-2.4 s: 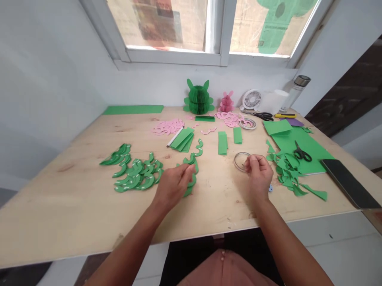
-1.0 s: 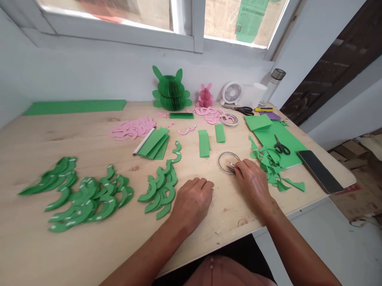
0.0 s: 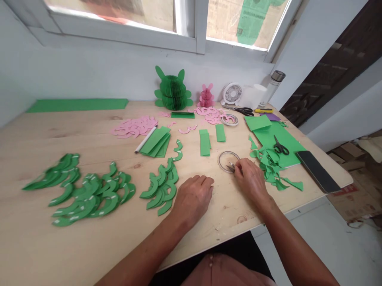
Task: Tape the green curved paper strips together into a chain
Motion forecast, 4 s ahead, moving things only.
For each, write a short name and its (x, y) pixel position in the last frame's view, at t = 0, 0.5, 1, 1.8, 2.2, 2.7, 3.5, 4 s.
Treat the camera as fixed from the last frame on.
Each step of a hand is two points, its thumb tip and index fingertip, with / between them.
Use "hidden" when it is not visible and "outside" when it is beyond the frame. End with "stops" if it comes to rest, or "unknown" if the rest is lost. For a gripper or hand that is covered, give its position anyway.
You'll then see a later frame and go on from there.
small white tape piece: (232, 165) (232, 170) (215, 180) (216, 183) (218, 179) (217, 159) (216, 163) (216, 164)
left hand: (209, 187)/(212, 188) (213, 186)/(217, 185) (215, 183)/(215, 185) (215, 186)/(213, 188) (215, 183)/(213, 186) (212, 178)/(211, 181) (174, 166)/(167, 157) (175, 168)/(171, 155)
right hand: (239, 167)/(236, 170) (233, 171)/(235, 174) (217, 180)/(219, 184) (217, 184)/(219, 187) (219, 181)/(221, 184) (217, 161)/(220, 166) (219, 164)/(219, 166) (218, 165)/(218, 167)

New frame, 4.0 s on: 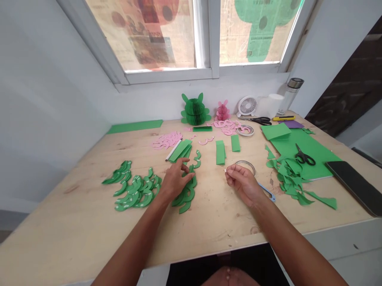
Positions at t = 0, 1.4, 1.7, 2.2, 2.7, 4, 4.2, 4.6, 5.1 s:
green curved paper strip: hidden (207, 183) (209, 183) (214, 182) (217, 180) (214, 181) (214, 181) (211, 177) (207, 182)
small white tape piece: (226, 171) (213, 155) (217, 155) (221, 154) (222, 153) (219, 153) (219, 153) (216, 154) (216, 154)
left hand: (193, 173)/(190, 162) (203, 172)/(203, 160) (205, 173)/(208, 162) (207, 176)/(211, 166) (198, 169)/(203, 163) (203, 176)/(209, 170) (200, 173)/(203, 168) (211, 185)/(209, 168) (205, 174)/(205, 165)
right hand: (227, 171)/(228, 173) (210, 168)/(214, 157) (214, 169)/(218, 157) (219, 169)/(221, 155) (219, 168)/(222, 155) (217, 168)/(220, 154) (217, 168)/(220, 154) (213, 171)/(217, 156) (212, 171)/(216, 156)

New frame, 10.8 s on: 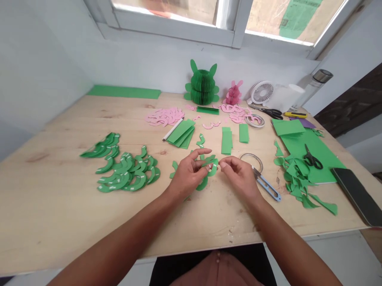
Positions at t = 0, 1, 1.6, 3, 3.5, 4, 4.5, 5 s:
green curved paper strip: (209, 172) (214, 168) (213, 165) (209, 162) (216, 167) (216, 164) (212, 164) (210, 170)
left hand: (216, 166)/(213, 153) (217, 171)/(216, 157) (218, 169)/(215, 156) (212, 162)/(208, 153) (218, 169)/(216, 164) (217, 171)/(214, 168) (213, 170)/(213, 169) (214, 171)/(216, 172)
right hand: (222, 164)/(220, 168) (231, 159)/(230, 163) (219, 170)/(215, 168) (220, 167)/(218, 168) (224, 165)/(223, 168) (224, 165)/(222, 166) (223, 169)/(217, 168) (219, 172)/(215, 172)

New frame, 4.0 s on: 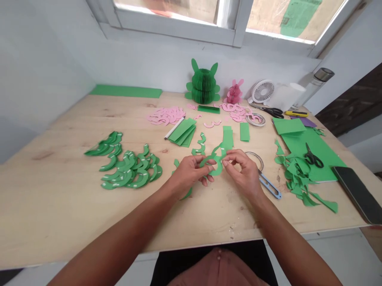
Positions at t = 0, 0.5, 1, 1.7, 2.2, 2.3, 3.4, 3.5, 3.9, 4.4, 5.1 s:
green curved paper strip: (217, 162) (213, 161) (211, 168) (212, 164) (211, 165) (211, 165) (210, 167) stops
left hand: (218, 168)/(215, 166) (214, 167)/(214, 166) (215, 168)/(217, 170) (217, 168)/(214, 173) (217, 166)/(212, 177) stops
right hand: (225, 163)/(223, 163) (224, 166)/(218, 166) (220, 169)/(216, 170) (221, 168)/(218, 170) (220, 169)/(215, 171) (220, 169)/(215, 171) (218, 171)/(214, 173) (218, 171)/(213, 174) (218, 173)/(213, 174) (219, 172)/(212, 171) (218, 172)/(213, 174)

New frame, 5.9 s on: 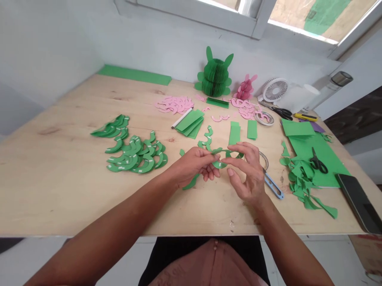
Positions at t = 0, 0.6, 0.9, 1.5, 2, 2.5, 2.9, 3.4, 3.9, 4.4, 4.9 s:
green curved paper strip: (219, 159) (229, 144) (234, 150) (230, 154) (226, 160) (217, 167) (217, 168) (219, 176) stops
left hand: (227, 156)/(220, 169) (223, 148)/(226, 152) (229, 162)/(231, 156) (228, 159)/(223, 166) (227, 157)/(226, 156) (224, 157)/(218, 158) (225, 158)/(218, 159) (229, 164)/(223, 166) stops
right hand: (231, 169)/(223, 163) (228, 159)/(225, 161) (230, 158)/(231, 166) (233, 159)/(231, 164) (225, 164)/(230, 171) (218, 174)/(219, 178) (230, 160)/(226, 162) (228, 162)/(227, 164) (247, 151)/(243, 149) (270, 164)/(264, 161) (263, 168)/(261, 167)

